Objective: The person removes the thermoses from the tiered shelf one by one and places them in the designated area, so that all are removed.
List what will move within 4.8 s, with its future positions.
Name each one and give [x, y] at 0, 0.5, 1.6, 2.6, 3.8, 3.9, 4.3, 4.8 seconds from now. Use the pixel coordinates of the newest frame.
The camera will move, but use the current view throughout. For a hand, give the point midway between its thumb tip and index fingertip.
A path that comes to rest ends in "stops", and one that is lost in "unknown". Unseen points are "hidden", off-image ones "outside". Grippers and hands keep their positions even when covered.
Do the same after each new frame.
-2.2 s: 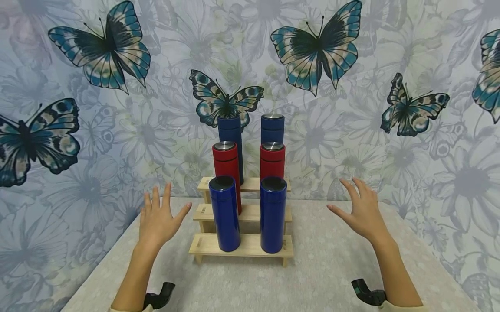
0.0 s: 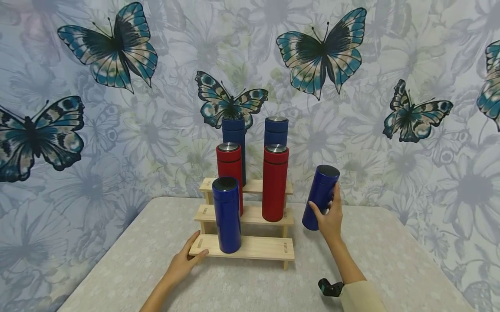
glossy blue thermos: [320, 198] [309, 198] stops
glossy blue thermos: [227, 216] [227, 216] [227, 216] [258, 202] [345, 200] [345, 202] [346, 200] [350, 202]
right hand: [317, 194] [306, 192] [239, 207] [257, 208] [340, 198] [340, 200] [341, 201] [328, 192]

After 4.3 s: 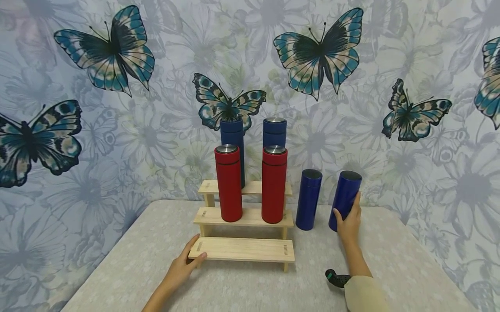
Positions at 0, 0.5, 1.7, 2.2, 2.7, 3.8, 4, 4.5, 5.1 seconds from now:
red thermos with steel lid: [273, 185] [273, 185] [273, 186] [284, 197] [339, 204] [373, 208] [375, 205] stops
right hand: [340, 202] [327, 193] [270, 184] [284, 198] [335, 206] [369, 208] [371, 204] [373, 200] [378, 200]

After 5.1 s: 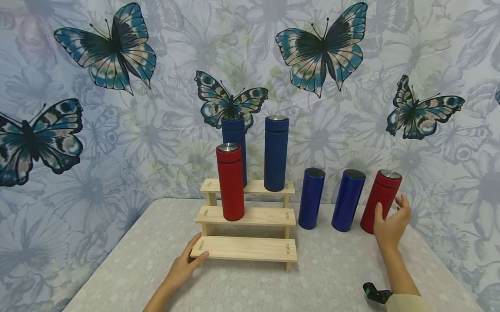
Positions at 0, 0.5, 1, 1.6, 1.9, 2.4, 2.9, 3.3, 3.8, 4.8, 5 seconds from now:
red thermos with steel lid: [231, 182] [231, 182] [231, 182] [232, 183] [238, 189] [287, 207] [383, 207] [404, 221] [401, 224] stops
right hand: [383, 198] [299, 193] [240, 189] [228, 182] [236, 189] [287, 212] [380, 212] [399, 221] [397, 224] [356, 197] [318, 190]

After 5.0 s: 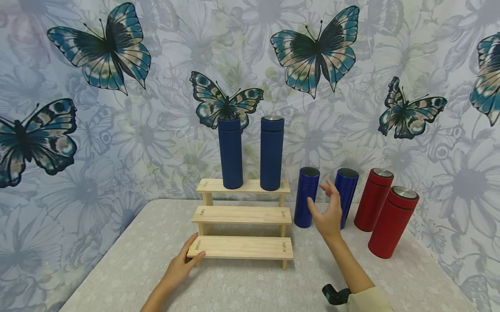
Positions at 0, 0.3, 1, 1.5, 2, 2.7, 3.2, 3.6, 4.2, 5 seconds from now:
matte navy thermos with steel lid: [271, 153] [271, 153] [273, 154] [282, 168] [315, 197] [353, 214] [352, 217] stops
right hand: [313, 188] [281, 172] [268, 152] [277, 172] [309, 203] [348, 215] [346, 218] [347, 219] [347, 218] [287, 206]

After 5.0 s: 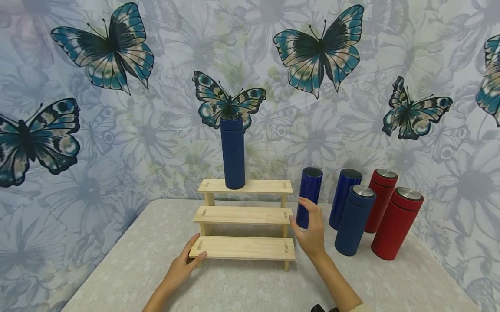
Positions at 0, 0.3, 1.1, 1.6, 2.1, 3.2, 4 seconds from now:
matte navy thermos with dark lid: [234, 153] [234, 153] [233, 153] [234, 155] [246, 166] [316, 210] [314, 217]
right hand: [290, 207] [258, 193] [232, 155] [231, 155] [245, 171] [315, 213] [311, 220]

